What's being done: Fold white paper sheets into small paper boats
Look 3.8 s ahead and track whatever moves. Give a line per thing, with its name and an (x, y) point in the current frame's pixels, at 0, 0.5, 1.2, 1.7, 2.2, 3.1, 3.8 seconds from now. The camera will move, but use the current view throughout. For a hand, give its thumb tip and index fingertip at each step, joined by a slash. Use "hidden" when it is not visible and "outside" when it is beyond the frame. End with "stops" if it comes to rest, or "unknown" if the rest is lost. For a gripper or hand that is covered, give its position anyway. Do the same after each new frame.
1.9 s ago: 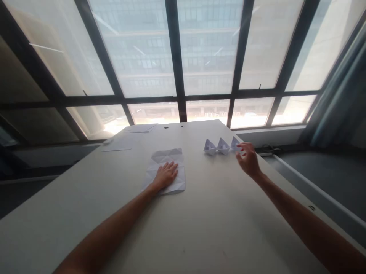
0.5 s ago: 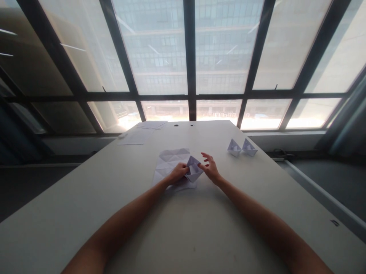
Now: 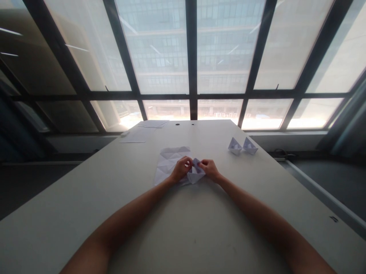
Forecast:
left hand: (195, 164)/(194, 164) (197, 167)/(196, 168) (190, 159)/(192, 160) (196, 168)/(201, 162) (193, 169)/(198, 157) (193, 169)/(197, 156) (193, 166)/(194, 152)
right hand: (198, 163)/(199, 168) (196, 167)/(197, 168) (193, 168)/(195, 167) (199, 162)/(199, 166) (206, 159)/(205, 163) (205, 158)/(206, 162) (198, 165)/(200, 167)

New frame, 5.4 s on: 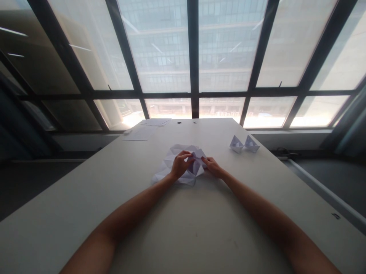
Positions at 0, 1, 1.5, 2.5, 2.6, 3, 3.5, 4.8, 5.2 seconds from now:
white origami boat paper: (196, 163) (196, 157) (198, 155) (193, 157) (193, 156) (197, 155) (201, 152) (201, 151) (198, 157)
creased white paper sheet: (176, 165) (180, 167) (177, 167) (175, 169) (175, 169) (175, 169) (178, 167) (179, 172) (179, 172)
left hand: (196, 160)/(194, 156) (183, 151)/(183, 153) (194, 159)/(186, 151) (184, 151)/(184, 156) (185, 151)/(185, 155) (190, 154)/(185, 157) (201, 167)/(197, 165) (186, 155)/(184, 152) (189, 154)/(189, 156)
right hand: (201, 157)/(201, 164) (204, 152)/(203, 157) (206, 151)/(204, 156) (201, 164)/(201, 158) (204, 160)/(203, 155) (207, 158)/(207, 156) (209, 158)/(211, 151) (207, 155)/(207, 158) (204, 160)/(204, 161)

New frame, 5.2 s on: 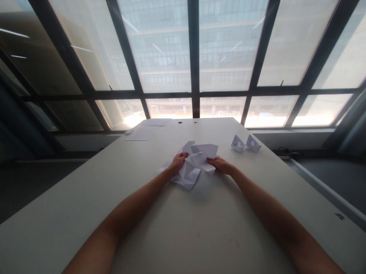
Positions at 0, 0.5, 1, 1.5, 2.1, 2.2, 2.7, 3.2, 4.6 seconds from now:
white origami boat paper: (200, 157) (199, 154) (205, 165) (196, 157) (184, 167) (183, 168) (174, 164) (160, 166) (160, 169)
white origami boat paper: (237, 144) (237, 144) (237, 144) (237, 144) (237, 144) (237, 144) (237, 144) (237, 144) (197, 158)
left hand: (190, 153)/(190, 156) (181, 149)/(183, 153) (185, 153)/(184, 153) (177, 145)/(176, 145) (174, 160)/(175, 157) (184, 162)/(188, 158) (181, 165)/(184, 159) (192, 155)/(191, 151) (195, 155)/(196, 160)
right hand: (206, 159)/(205, 161) (215, 149)/(214, 154) (221, 153)/(222, 156) (217, 151)/(219, 152) (201, 148)/(203, 147) (202, 149)/(203, 147) (174, 184)/(177, 169) (183, 174)/(180, 173) (188, 169)/(187, 171)

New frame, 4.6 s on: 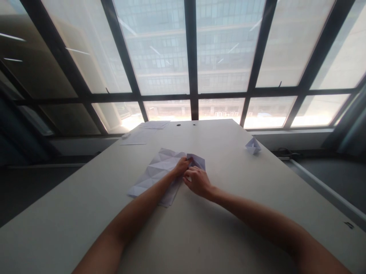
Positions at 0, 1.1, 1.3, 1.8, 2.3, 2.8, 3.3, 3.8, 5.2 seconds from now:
white origami boat paper: (196, 163) (199, 170) (200, 171) (198, 167) (202, 167) (199, 166) (198, 166) (198, 170) (205, 163)
left hand: (194, 159)/(195, 164) (201, 164)/(201, 161) (202, 164)/(200, 163) (188, 153)/(189, 153) (197, 159)/(198, 158) (196, 158)/(197, 158) (195, 157)/(196, 156) (197, 160)/(200, 159) (193, 154)/(192, 157)
right hand: (186, 175)/(185, 176) (203, 162)/(202, 167) (203, 163)/(203, 169) (208, 157)/(212, 166) (211, 155)/(212, 159) (215, 159)/(211, 156) (209, 160)/(206, 159) (204, 160)/(205, 160) (228, 153)/(229, 154)

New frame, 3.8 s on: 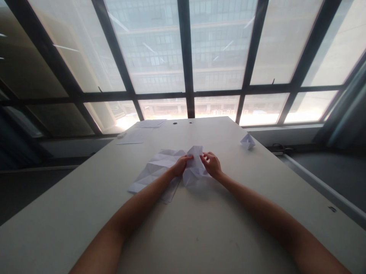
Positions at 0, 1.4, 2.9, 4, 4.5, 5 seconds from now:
white origami boat paper: (195, 166) (202, 160) (185, 152) (161, 176) (154, 177) (150, 181)
left hand: (194, 157)/(197, 156) (190, 151)/(190, 154) (164, 161)/(161, 166) (173, 176)/(178, 166) (168, 166)/(170, 163) (200, 158)/(201, 161)
right hand: (201, 156)/(202, 157) (224, 149)/(225, 151) (209, 143)/(209, 144) (180, 155)/(178, 155) (153, 200)/(152, 187) unknown

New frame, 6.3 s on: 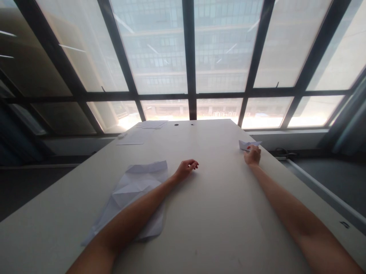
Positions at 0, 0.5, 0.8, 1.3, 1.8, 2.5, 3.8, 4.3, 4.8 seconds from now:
white origami boat paper: (249, 146) (250, 144) (249, 144) (206, 153) (200, 164) (201, 172) (201, 175) (201, 170) (201, 170)
left hand: (197, 163)/(198, 166) (197, 163)/(199, 167) (197, 163)/(199, 167) (193, 156)/(192, 154) (195, 159)/(196, 159) (200, 165)/(199, 164) (199, 165)/(203, 160) (196, 163)/(200, 155) (198, 160)/(199, 157)
right hand: (245, 150)/(247, 148) (244, 149)/(245, 146) (247, 147)/(247, 144) (212, 160)/(209, 163) (202, 160)/(199, 161) (204, 164)/(205, 167) (201, 163)/(201, 160) (208, 163)/(208, 156) (207, 160)/(209, 152)

